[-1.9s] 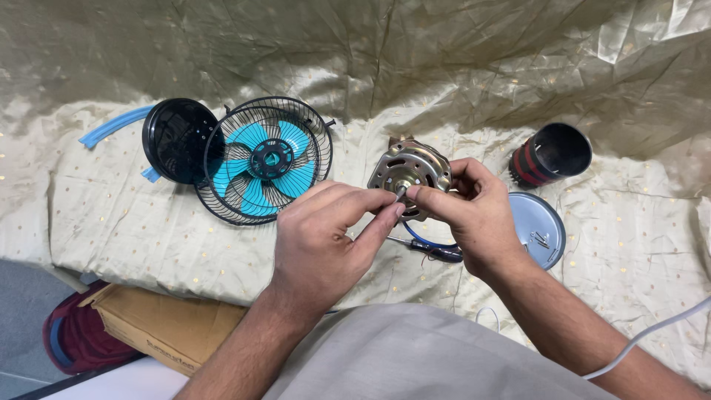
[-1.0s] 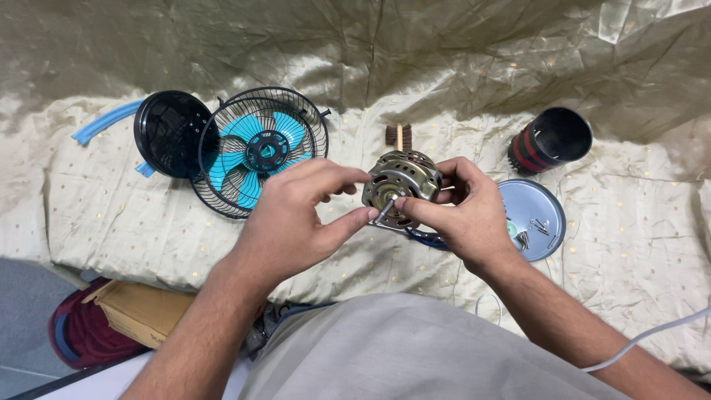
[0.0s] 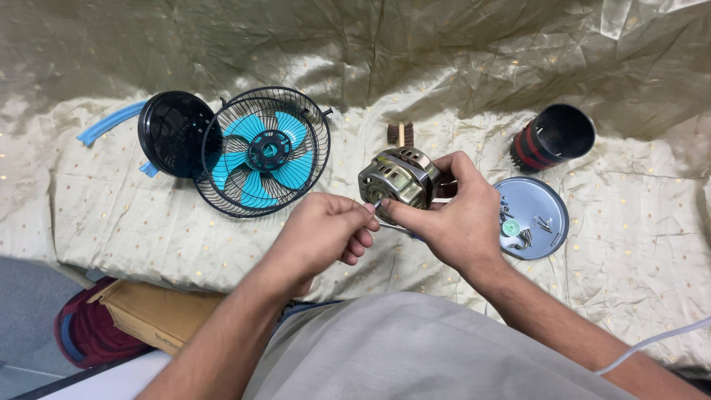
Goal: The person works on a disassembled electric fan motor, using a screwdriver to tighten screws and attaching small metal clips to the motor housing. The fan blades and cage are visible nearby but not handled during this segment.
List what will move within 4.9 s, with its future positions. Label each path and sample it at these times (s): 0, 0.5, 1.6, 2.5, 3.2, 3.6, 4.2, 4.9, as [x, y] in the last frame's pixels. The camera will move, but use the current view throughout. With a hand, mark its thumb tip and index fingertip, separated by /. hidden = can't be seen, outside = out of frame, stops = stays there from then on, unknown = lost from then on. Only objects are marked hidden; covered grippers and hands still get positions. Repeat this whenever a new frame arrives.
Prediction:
left hand: [372, 211]/[379, 231] [367, 224]/[358, 226] [376, 213]/[381, 236] [371, 231]/[365, 244] [373, 231]/[374, 243] [382, 225]/[394, 238] [380, 229]/[392, 239] [373, 232]/[369, 232]
right hand: [390, 202]/[430, 180] [382, 213]/[421, 182] [389, 211]/[421, 172] [392, 210]/[431, 179] [395, 212]/[429, 172] stops

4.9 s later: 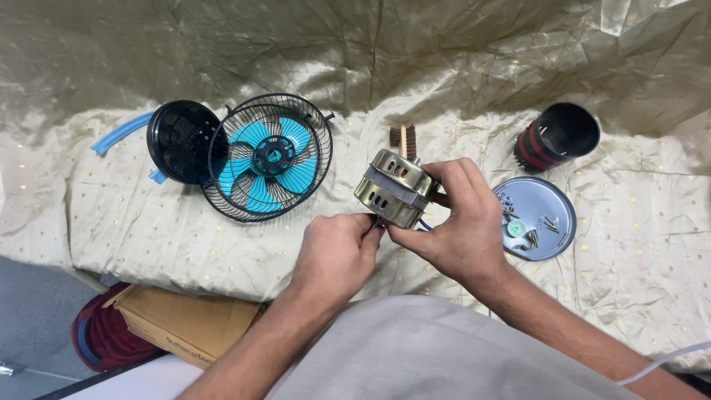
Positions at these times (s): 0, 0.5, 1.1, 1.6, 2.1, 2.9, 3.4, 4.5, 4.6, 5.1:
metal fan motor: [396, 189] [399, 188] [408, 191] [392, 222] [396, 219] [352, 216] [356, 217] [370, 217] stops
left hand: [375, 232]/[372, 232] [374, 229]/[372, 238] [380, 233]/[373, 238] [388, 218]/[384, 201] [395, 211]/[396, 208] [345, 208]/[349, 209] [352, 211]/[348, 209] [366, 212]/[362, 209] stops
right hand: [392, 216]/[422, 172] [393, 216]/[426, 180] [400, 210]/[437, 182] [404, 226]/[400, 206] [411, 208]/[397, 206] [445, 228]/[450, 212] [441, 254]/[445, 238] [502, 213]/[502, 204] [497, 215]/[499, 205] [508, 219]/[508, 212]

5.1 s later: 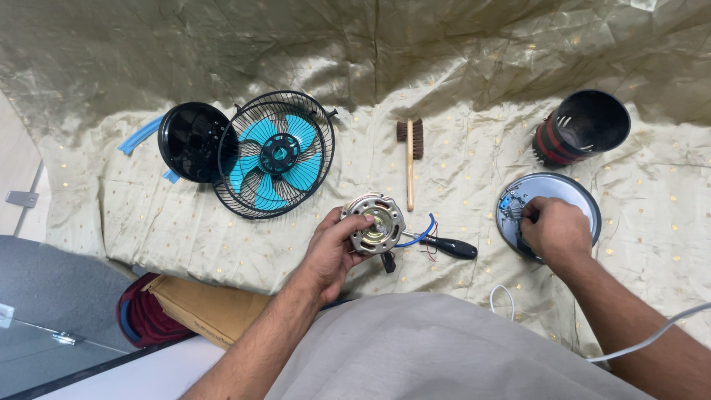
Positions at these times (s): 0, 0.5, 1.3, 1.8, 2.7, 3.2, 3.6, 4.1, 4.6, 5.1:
metal fan motor: [373, 223] [376, 224] [379, 230] [378, 230] [385, 238] [381, 232] [387, 232] [367, 226] [372, 219] [372, 220]
small silver screw: hidden hidden [483, 190] [407, 196] [402, 213] hidden hidden hidden hidden hidden
left hand: [367, 219]/[366, 213] [369, 219]/[369, 213] [376, 208]/[381, 211] [381, 212]/[374, 211] [393, 235]/[385, 216] [376, 220]/[382, 206] [383, 212]/[389, 204] [371, 216]/[366, 200] [386, 225]/[371, 195] [387, 228]/[372, 196]
right hand: [526, 220]/[526, 213] [538, 205]/[540, 194] [478, 196]/[476, 190] [414, 200]/[406, 197] [404, 220]/[408, 213] [394, 245]/[398, 210] [392, 247]/[405, 210] [510, 201]/[513, 198] [520, 205]/[530, 211] [522, 215]/[521, 209]

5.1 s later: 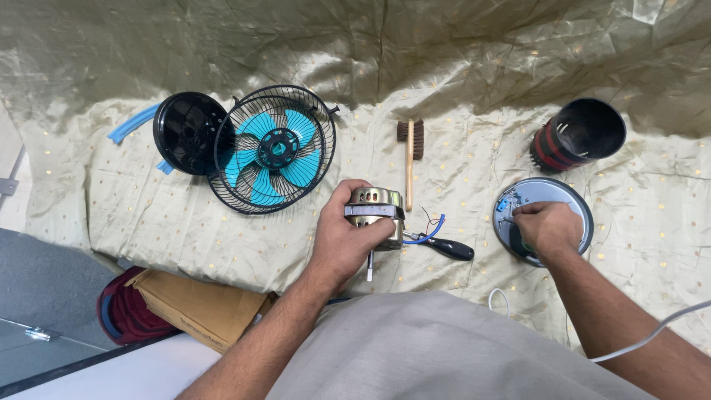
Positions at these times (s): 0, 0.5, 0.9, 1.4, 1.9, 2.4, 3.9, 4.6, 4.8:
metal fan motor: [374, 217] [379, 218] [379, 209] [394, 211] [390, 210] [386, 210] [384, 207] stops
small metal nut: hidden hidden hidden [423, 191] [413, 196] hidden [407, 188] [409, 181] [408, 181]
left hand: [390, 225]/[376, 193] [393, 227]/[381, 193] [398, 231]/[381, 184] [411, 235]/[394, 185] [408, 232]/[388, 186] [403, 230]/[384, 182] [402, 226]/[380, 178] stops
right hand: [519, 219]/[518, 213] [519, 210]/[523, 202] [495, 183]/[495, 182] [434, 191]/[422, 188] [421, 202]/[418, 193] [416, 193]/[416, 195] [417, 192]/[408, 187] [423, 177]/[416, 178] [420, 185]/[417, 176]

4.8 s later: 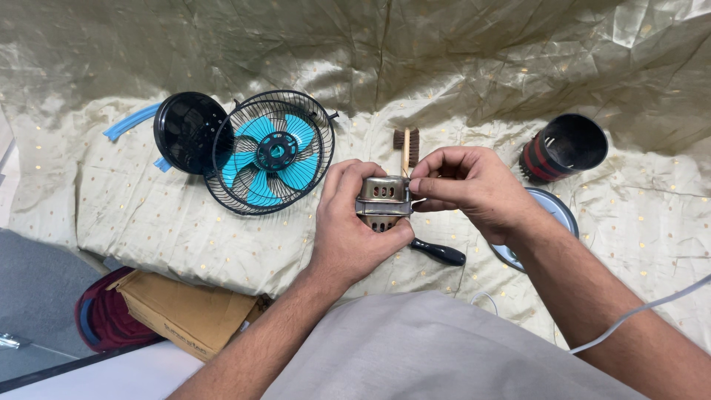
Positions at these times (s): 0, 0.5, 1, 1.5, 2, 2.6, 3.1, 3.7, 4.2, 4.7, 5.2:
left hand: [401, 222]/[381, 176] [402, 222]/[383, 174] [402, 218]/[378, 173] [399, 212]/[374, 169] stops
right hand: [419, 186]/[415, 179] [418, 183]/[417, 178] [415, 180]/[418, 177] [407, 180]/[412, 177] [409, 177]/[411, 175] [406, 177]/[410, 175] [408, 179]/[410, 178] [409, 179]/[409, 178] [409, 172]/[409, 172] stops

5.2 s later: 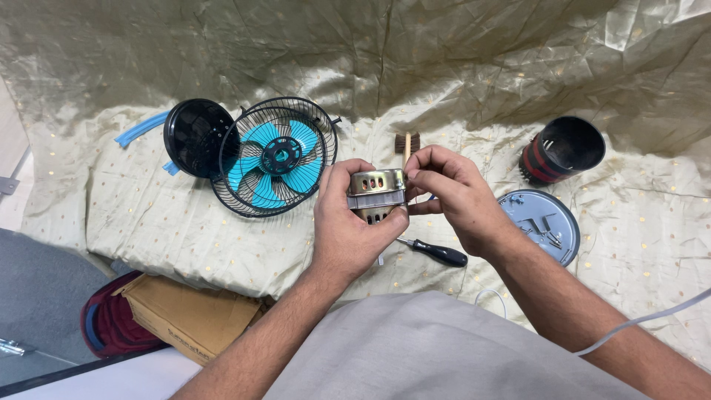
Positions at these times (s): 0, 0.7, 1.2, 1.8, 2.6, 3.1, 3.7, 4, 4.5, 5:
metal fan motor: [377, 197] [382, 198] [402, 197] [396, 206] [346, 213] [330, 215] [342, 199] [344, 194] [346, 190] [350, 194]
black-handled screwdriver: [428, 250] [428, 250] [428, 250] [428, 250] [428, 250] [449, 222] hidden hidden hidden [281, 283]
left hand: [399, 211]/[370, 171] [387, 194]/[376, 160] [424, 230]/[413, 167] [415, 240]/[401, 187] [365, 225]/[341, 189] [351, 221]/[325, 191] [365, 205]/[338, 174] [367, 202]/[342, 171] stops
right hand: [409, 176]/[408, 175] [395, 235]/[405, 161] [422, 227]/[418, 164] [413, 237]/[409, 175] [452, 242]/[455, 222] [459, 234]/[459, 221] [435, 242]/[426, 208] [432, 239]/[425, 206] [434, 244]/[451, 228] [439, 221]/[451, 231]

